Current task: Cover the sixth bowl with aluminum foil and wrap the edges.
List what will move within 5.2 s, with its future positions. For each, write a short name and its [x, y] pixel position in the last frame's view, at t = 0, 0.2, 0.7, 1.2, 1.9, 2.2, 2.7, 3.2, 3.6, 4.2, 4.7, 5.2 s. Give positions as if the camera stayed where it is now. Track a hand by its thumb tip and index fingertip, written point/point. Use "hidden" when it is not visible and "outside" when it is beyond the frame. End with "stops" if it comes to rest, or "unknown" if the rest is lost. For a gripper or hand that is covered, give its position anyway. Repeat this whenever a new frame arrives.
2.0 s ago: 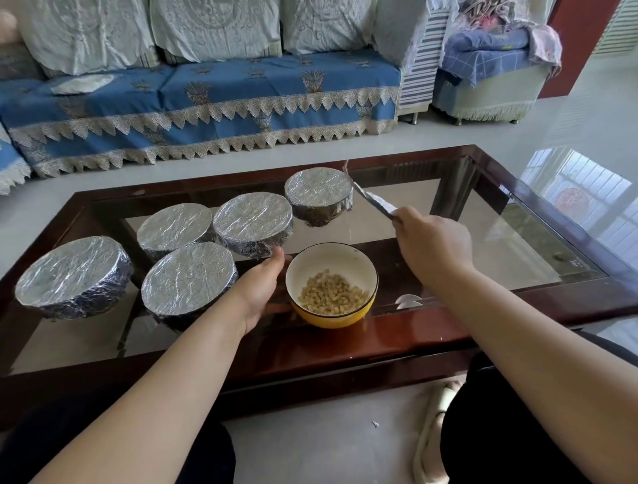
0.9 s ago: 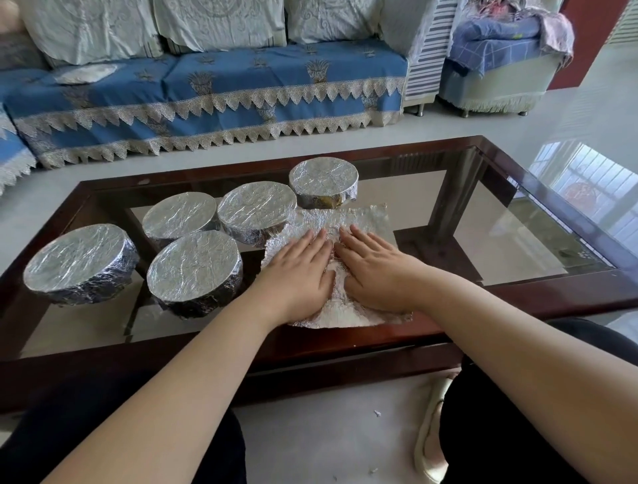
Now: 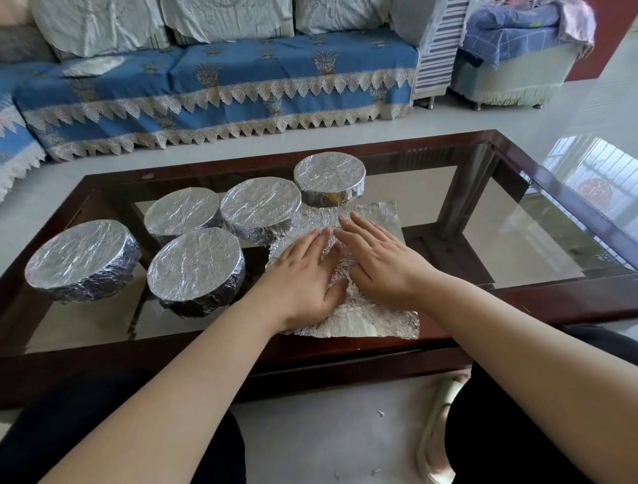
aluminum foil sheet: [343, 274] [344, 276] [350, 283] [349, 276] [340, 270] [340, 268] [341, 272] [360, 276] [349, 275] [342, 275] stops
left hand: [345, 276]/[340, 235] [351, 279]/[341, 235] [356, 283]/[341, 238] [352, 282]/[339, 238] [341, 320]/[295, 228] [345, 307]/[292, 230] [318, 289]/[300, 228] [387, 307]/[364, 233] [368, 309]/[347, 235] [364, 308]/[343, 236] [358, 305]/[340, 236] [358, 306]/[342, 237]
right hand: [349, 259]/[334, 224] [347, 249]/[335, 221] [339, 234]/[331, 224] [354, 323]/[348, 232] [352, 318]/[361, 228] [351, 307]/[370, 227] [386, 271]/[387, 219] [376, 243]/[372, 231] [361, 245]/[352, 240] [349, 239]/[353, 249] [360, 248]/[359, 266] [351, 250]/[352, 266]

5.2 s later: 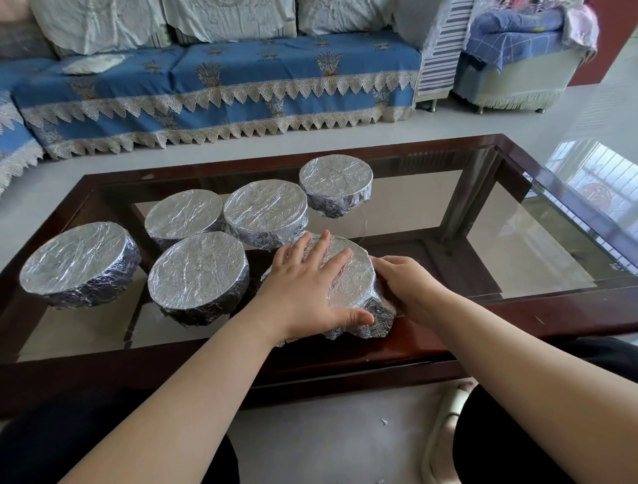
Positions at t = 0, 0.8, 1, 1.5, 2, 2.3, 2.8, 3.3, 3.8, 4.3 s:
left hand: [369, 317]/[350, 243] [370, 314]/[348, 242] [373, 308]/[345, 239] [357, 316]/[324, 243] [363, 315]/[326, 249] [363, 314]/[324, 248] [363, 313]/[323, 248] [363, 312]/[324, 249] [365, 309]/[323, 246] [374, 299]/[315, 247]
right hand: [360, 257]/[360, 274] [384, 259]/[362, 255] [363, 252]/[358, 249] [355, 247]/[345, 245] [365, 261]/[356, 257] [365, 259]/[351, 266] [364, 252]/[357, 266] [359, 260]/[361, 263] [363, 262]/[364, 258] [357, 257]/[358, 253]

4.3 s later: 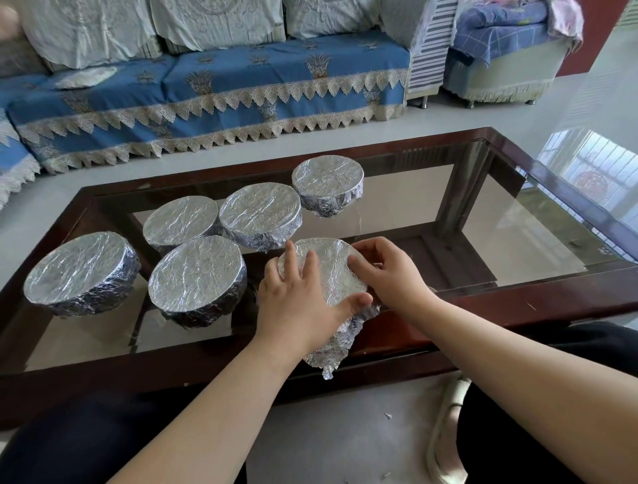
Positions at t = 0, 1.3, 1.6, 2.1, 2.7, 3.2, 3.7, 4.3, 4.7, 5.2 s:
left hand: [366, 293]/[309, 246] [357, 313]/[326, 247] [358, 312]/[325, 248] [359, 308]/[321, 246] [366, 301]/[318, 248] [351, 319]/[313, 248] [353, 318]/[314, 249] [356, 313]/[310, 249] [367, 298]/[302, 246] [360, 315]/[318, 242]
right hand: [350, 254]/[351, 250] [357, 250]/[360, 265] [348, 262]/[351, 257] [356, 268]/[355, 262] [353, 255]/[359, 260] [364, 252]/[353, 260] [366, 257]/[365, 280] [362, 282]/[358, 267] [356, 254]/[359, 258] [362, 256]/[355, 257]

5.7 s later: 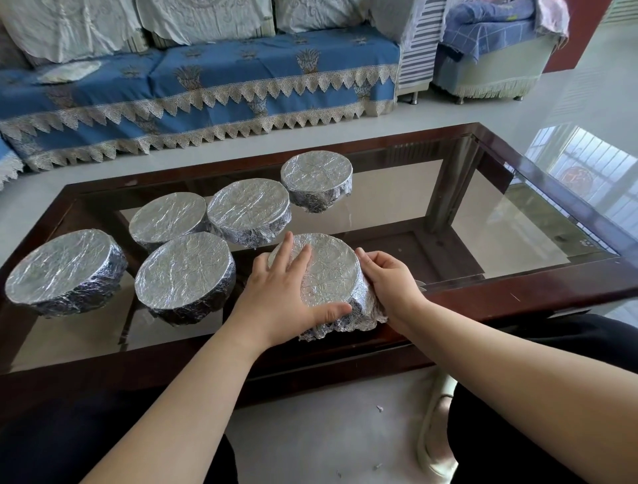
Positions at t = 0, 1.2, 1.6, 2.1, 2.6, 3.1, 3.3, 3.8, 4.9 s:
left hand: [346, 307]/[306, 240] [346, 296]/[292, 241] [343, 302]/[298, 241] [341, 301]/[299, 238] [342, 300]/[298, 239] [345, 292]/[291, 238] [344, 292]/[289, 239] [344, 289]/[290, 240] [347, 306]/[284, 242]
right hand: [354, 249]/[353, 266] [343, 252]/[344, 247] [352, 254]/[344, 256] [353, 252]/[352, 265] [349, 253]/[348, 252] [358, 260]/[348, 264] [353, 268]/[348, 266] [356, 264]/[351, 274] [349, 248]/[344, 251]

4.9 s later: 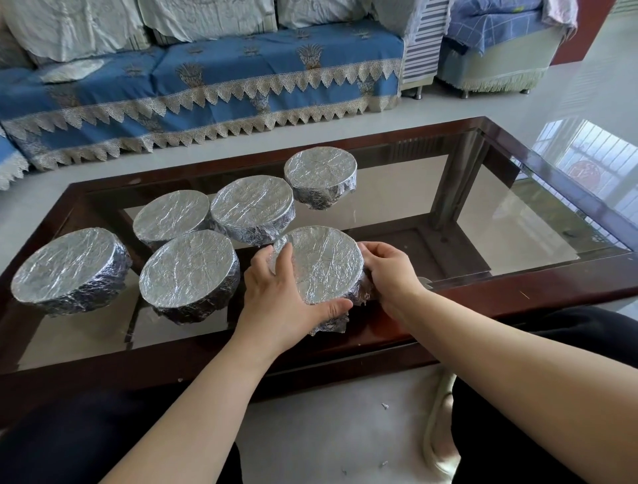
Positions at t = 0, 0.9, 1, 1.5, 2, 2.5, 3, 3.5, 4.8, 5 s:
aluminum foil sheet: [320, 266] [321, 267] [321, 266] [320, 265] [321, 265] [323, 264] [333, 270] [330, 271] [319, 265] [318, 265]
left hand: [352, 304]/[288, 240] [349, 304]/[292, 240] [350, 304]/[291, 238] [350, 303]/[297, 236] [354, 304]/[296, 236] [354, 300]/[296, 237] [363, 308]/[309, 224] [351, 300]/[302, 231] [342, 288]/[292, 230] [341, 286]/[289, 230]
right hand: [353, 245]/[349, 249] [363, 244]/[355, 252] [374, 238]/[355, 248] [359, 242]/[361, 227] [361, 238]/[353, 264] [377, 236]/[359, 246] [368, 241]/[354, 248] [364, 247]/[357, 260] [369, 245]/[345, 254] [354, 257]/[351, 259]

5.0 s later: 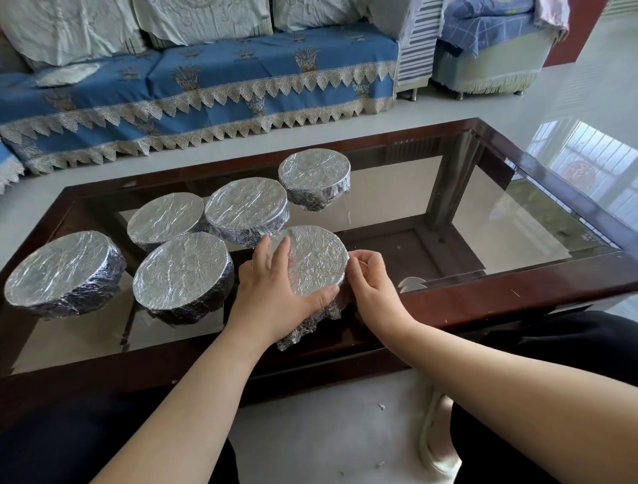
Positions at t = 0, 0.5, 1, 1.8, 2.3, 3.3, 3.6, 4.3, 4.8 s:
left hand: [334, 286]/[283, 232] [334, 285]/[275, 227] [333, 282]/[275, 227] [335, 279]/[274, 230] [330, 284]/[266, 232] [330, 290]/[280, 226] [333, 289]/[282, 225] [330, 287]/[276, 225] [331, 285]/[275, 232]
right hand: [347, 257]/[345, 260] [350, 250]/[349, 267] [343, 250]/[342, 250] [367, 248]/[351, 247] [348, 240]/[339, 248] [342, 239]/[342, 256] [337, 239]/[338, 251] [363, 234]/[347, 244] [344, 252]/[344, 260]

